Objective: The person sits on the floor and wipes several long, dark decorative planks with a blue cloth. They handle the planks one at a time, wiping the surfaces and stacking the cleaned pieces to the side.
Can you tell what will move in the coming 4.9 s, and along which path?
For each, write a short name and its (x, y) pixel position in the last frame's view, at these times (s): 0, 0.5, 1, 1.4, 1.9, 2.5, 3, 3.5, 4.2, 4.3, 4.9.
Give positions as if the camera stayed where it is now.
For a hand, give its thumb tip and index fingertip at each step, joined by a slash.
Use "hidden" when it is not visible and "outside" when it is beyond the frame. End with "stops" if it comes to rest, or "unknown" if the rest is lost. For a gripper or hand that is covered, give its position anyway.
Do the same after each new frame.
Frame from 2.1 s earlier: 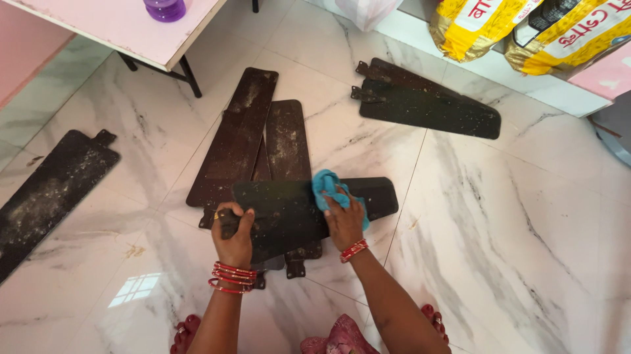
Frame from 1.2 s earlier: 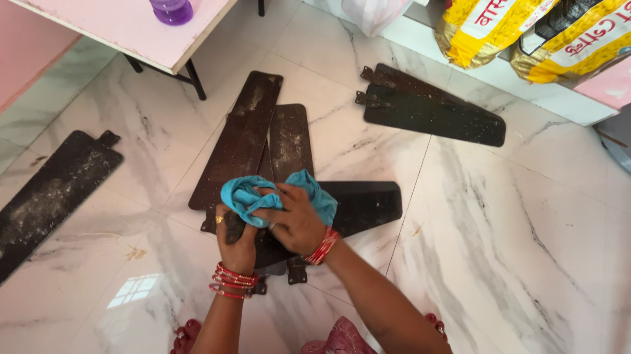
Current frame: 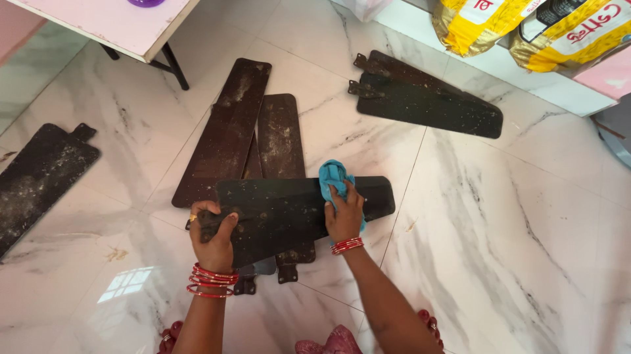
blue cloth: (335, 182) (397, 202) (306, 186) (323, 188) (390, 194) (324, 164) (254, 178) (381, 185) (303, 204) (334, 198) (378, 173)
black-green fan blade plank: (294, 211) (295, 211) (294, 213) (298, 213) (298, 209) (300, 209) (304, 208) (298, 214) (308, 208) (306, 210) (297, 209)
left hand: (235, 216)/(217, 212) (233, 217)/(215, 212) (236, 217)/(217, 213) (237, 218)/(220, 215) (234, 213)/(217, 210) (204, 207)/(225, 202) (232, 212)/(225, 214) (231, 216)/(219, 215) (237, 217)/(225, 214) (234, 216)/(223, 213) (227, 215)/(215, 214)
right hand: (339, 204)/(337, 183) (390, 213)/(394, 196) (305, 206)/(307, 182) (311, 208)/(318, 186) (382, 204)/(391, 189) (330, 171)/(360, 143) (265, 208)/(258, 190) (375, 201)/(377, 183) (310, 232)/(301, 214) (336, 222)/(330, 203) (371, 195)/(375, 175)

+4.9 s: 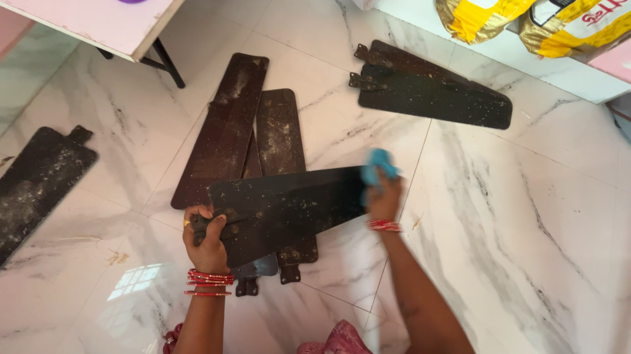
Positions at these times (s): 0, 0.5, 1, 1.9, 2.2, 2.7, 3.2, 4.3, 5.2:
blue cloth: (379, 167) (378, 172) (285, 187) (282, 187) (243, 208) (314, 195) (307, 162) (305, 191) (371, 167)
left hand: (222, 216)/(209, 215) (217, 220)/(203, 219) (210, 210)/(204, 208) (192, 211)/(211, 197) (220, 214)/(222, 209) (228, 216)/(227, 216) (236, 215)/(220, 199) (232, 216)/(221, 215) (227, 216)/(216, 215)
right hand: (372, 190)/(375, 169) (369, 189)/(373, 171) (294, 212)/(296, 189) (291, 221)/(284, 195) (254, 235)/(244, 214) (323, 217)/(316, 203) (313, 184)/(311, 164) (322, 210)/(317, 189) (370, 185)/(370, 166)

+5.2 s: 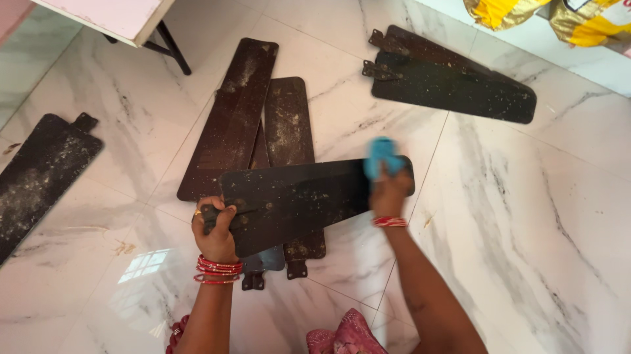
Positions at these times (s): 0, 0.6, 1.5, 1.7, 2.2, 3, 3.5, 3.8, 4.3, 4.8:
blue cloth: (382, 159) (423, 177) (337, 174) (386, 167) (267, 172) (379, 203) (329, 222) (364, 174) (403, 97) (390, 116)
black-green fan blade plank: (308, 197) (312, 195) (308, 201) (307, 201) (320, 193) (312, 164) (346, 168) (409, 132) (449, 79) (440, 76)
left hand: (232, 209)/(221, 208) (231, 207)/(219, 207) (241, 215)/(224, 213) (235, 209)/(223, 206) (247, 212)/(244, 194) (221, 194)/(212, 176) (262, 187)/(263, 171) (282, 173)/(292, 157) (286, 162)/(302, 152) (283, 168)/(297, 163)
right hand: (380, 178)/(380, 158) (414, 200)/(417, 180) (335, 198)/(336, 178) (382, 186)/(383, 165) (279, 199)/(276, 195) (401, 192)/(394, 184) (344, 189)/(336, 181) (381, 148)/(379, 150) (423, 79)/(420, 87) (399, 110)/(404, 95)

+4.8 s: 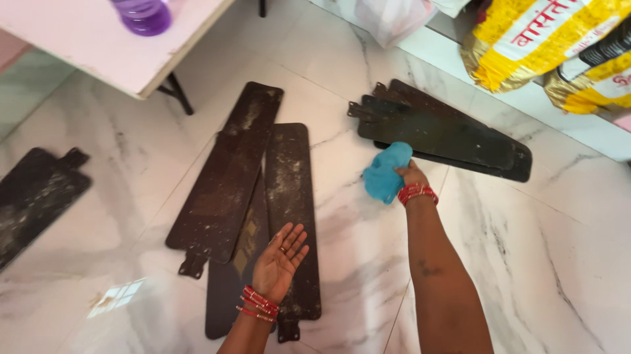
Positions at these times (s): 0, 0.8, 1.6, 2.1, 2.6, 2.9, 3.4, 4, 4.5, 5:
blue cloth: (386, 173) (258, 251) (244, 254) (243, 265) (286, 250) (325, 247) (363, 263) (230, 294) (274, 267) (238, 292)
brown fan blade plank: (227, 172) (227, 172) (216, 184) (217, 182) (220, 189) (289, 212) (296, 270) (306, 279) (317, 279) (322, 284)
left hand: (277, 235)/(291, 226) (208, 270)/(217, 266) (196, 280)/(158, 272) (204, 279)/(184, 267) (192, 265)/(192, 268) (195, 277)/(199, 278) (197, 297)/(210, 294) (175, 333)/(222, 289) (192, 349)/(225, 299) (196, 350)/(233, 308)
right hand: (395, 168)/(400, 153) (267, 252)/(268, 226) (252, 267)/(248, 232) (254, 282)/(245, 245) (297, 255)/(303, 228) (337, 252)/(342, 230) (373, 272)/(381, 247) (217, 331)/(227, 286) (268, 285)/(270, 253) (240, 316)/(236, 281)

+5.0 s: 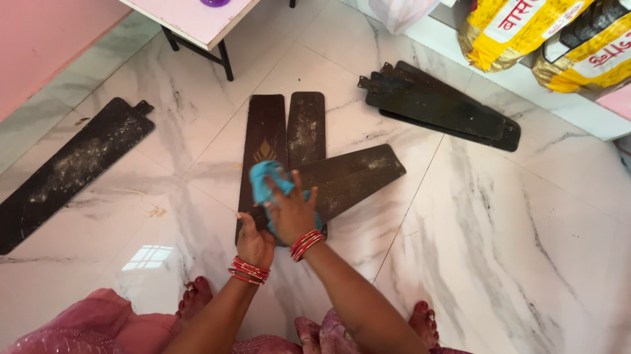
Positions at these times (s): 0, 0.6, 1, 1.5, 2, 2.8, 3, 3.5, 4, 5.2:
blue cloth: (269, 184) (261, 161) (255, 189) (286, 190) (301, 162) (329, 169) (338, 170) (311, 171) (264, 172) (337, 175)
brown fan blade plank: (331, 185) (327, 179) (324, 176) (330, 172) (331, 178) (325, 184) stops
left hand: (238, 214)/(264, 201) (236, 198)/(257, 187) (231, 194)/(248, 174) (241, 187)/(266, 178) (262, 191)/(261, 188) (242, 191)/(250, 193) (234, 190)/(248, 196) (236, 194)/(243, 204) (233, 186)/(245, 193) (237, 192)/(242, 200)
right hand: (269, 202)/(269, 175) (260, 180)/(253, 152) (259, 214)/(245, 194) (301, 203)/(289, 200) (296, 188)/(293, 167) (322, 192)/(324, 171) (331, 188)/(335, 164) (306, 192)/(305, 170) (267, 196)/(265, 171) (328, 197)/(333, 175)

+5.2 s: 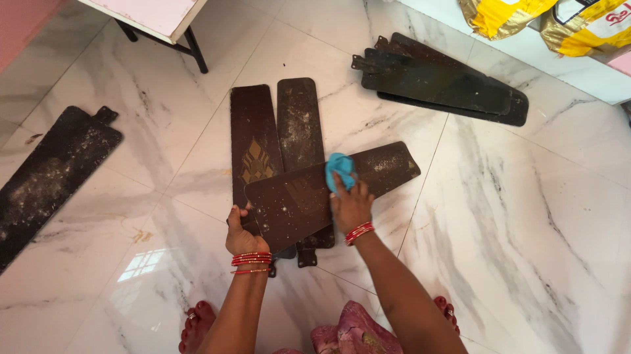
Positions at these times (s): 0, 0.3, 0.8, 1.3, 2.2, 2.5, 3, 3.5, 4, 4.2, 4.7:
blue cloth: (340, 171) (375, 170) (331, 167) (301, 168) (378, 164) (386, 159) (375, 153) (395, 156) (360, 168) (356, 172) (340, 179)
left hand: (233, 207)/(240, 216) (232, 204)/(238, 213) (229, 205)/(234, 213) (232, 201)/(237, 209) (227, 202)/(233, 210) (226, 197)/(231, 206) (224, 189)/(228, 197) (225, 181)/(231, 189) (223, 195)/(230, 198) (228, 205)/(232, 213) (275, 219)/(243, 202)
right hand: (333, 196)/(335, 171) (365, 186)/(369, 162) (323, 193)/(325, 171) (298, 186)/(308, 175) (368, 182)/(372, 166) (376, 174)/(380, 155) (366, 170)/(371, 154) (386, 168)/(391, 149) (349, 184)/(355, 164) (345, 189)/(352, 170) (339, 199)/(335, 179)

